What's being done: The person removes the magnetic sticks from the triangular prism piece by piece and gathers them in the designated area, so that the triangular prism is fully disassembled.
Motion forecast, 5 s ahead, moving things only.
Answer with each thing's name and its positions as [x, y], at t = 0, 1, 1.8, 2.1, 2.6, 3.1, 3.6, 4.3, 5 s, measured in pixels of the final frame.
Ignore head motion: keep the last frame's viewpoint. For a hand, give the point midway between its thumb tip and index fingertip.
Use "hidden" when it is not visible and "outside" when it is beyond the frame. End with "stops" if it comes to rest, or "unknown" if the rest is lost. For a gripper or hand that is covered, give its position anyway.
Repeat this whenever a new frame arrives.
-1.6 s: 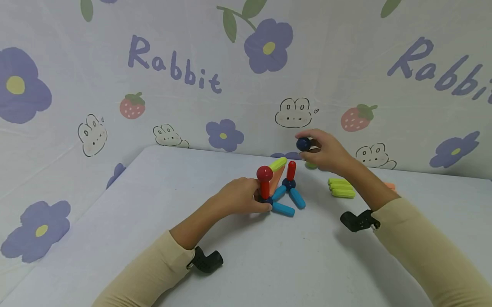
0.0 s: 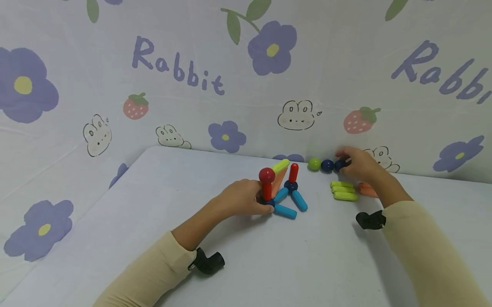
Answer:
lime green magnetic stick: [281, 166] [281, 166] [280, 168] [284, 172] [288, 189] [302, 196] [335, 213] [345, 207] [345, 201]
right hand: [334, 163] [333, 159] [281, 169] [284, 174] [289, 189] [303, 198] [334, 210] [345, 205] [344, 198]

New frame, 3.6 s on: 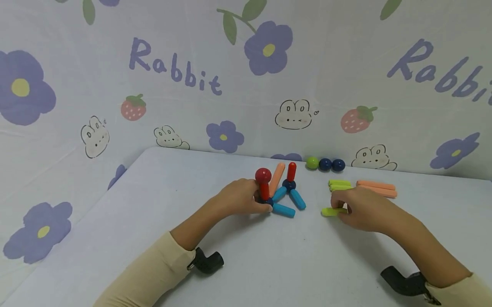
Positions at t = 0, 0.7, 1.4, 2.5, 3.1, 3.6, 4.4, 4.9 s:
lime green magnetic stick: [333, 211] [343, 206] [343, 200] hidden hidden hidden [344, 199] [344, 199]
long orange magnetic stick: [276, 178] [276, 178] [276, 178] [276, 178] [283, 183] [290, 200] [299, 220] [343, 227]
right hand: [332, 209] [342, 204] [342, 197] [325, 194] [288, 178] [294, 198] [306, 215] [345, 225]

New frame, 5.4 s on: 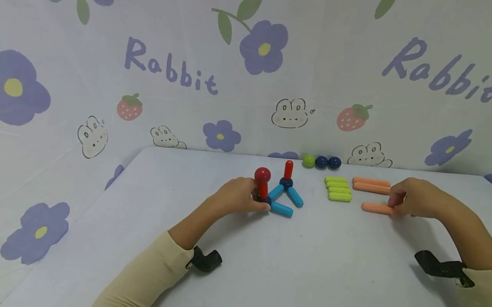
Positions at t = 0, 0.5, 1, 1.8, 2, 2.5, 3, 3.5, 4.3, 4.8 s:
long orange magnetic stick: [358, 207] [374, 193] [372, 191] hidden hidden hidden hidden [377, 192] stops
red magnetic ball: [262, 175] [262, 175] [262, 175] [262, 175] [262, 175] [262, 175] [262, 175] [264, 176] [282, 137] [299, 148]

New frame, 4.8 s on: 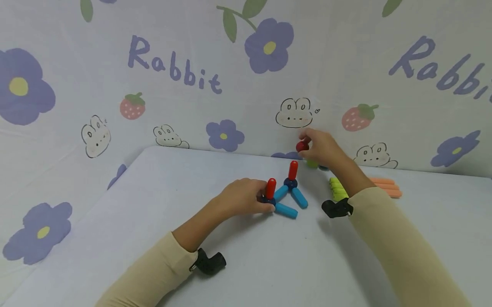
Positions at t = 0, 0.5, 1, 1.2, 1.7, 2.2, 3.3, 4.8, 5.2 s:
red magnetic ball: [303, 148] [300, 155] [299, 160] stops
red magnetic stick: [293, 171] [293, 171] [293, 171] [293, 171] [294, 171] [300, 175] [307, 189] [345, 208] [343, 204]
right hand: [298, 148] [298, 158] [297, 151] [300, 139] [291, 167] [298, 175] [307, 190] [345, 208] [347, 202]

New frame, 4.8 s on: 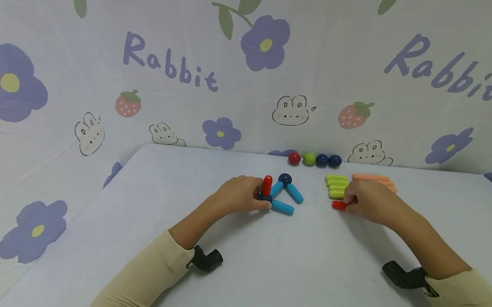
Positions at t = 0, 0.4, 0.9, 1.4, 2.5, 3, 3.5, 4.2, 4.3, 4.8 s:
red magnetic stick: [267, 186] [267, 186] [267, 186] [267, 186] [280, 206] [297, 221] [295, 222] [337, 216] [342, 214] [341, 208]
right hand: [341, 205] [343, 200] [337, 200] [281, 187] [281, 207] [296, 218] [296, 217] [335, 212] [338, 210] [338, 205]

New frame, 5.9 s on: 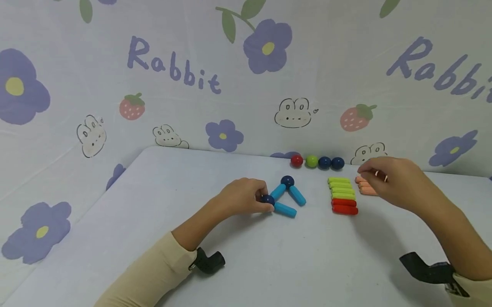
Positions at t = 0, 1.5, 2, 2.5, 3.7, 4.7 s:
light blue magnetic stick: [285, 210] [319, 226] [350, 224] [348, 223] [343, 216] [342, 217]
right hand: [350, 178] [317, 219] [342, 216] [342, 218] [341, 211] [298, 196]

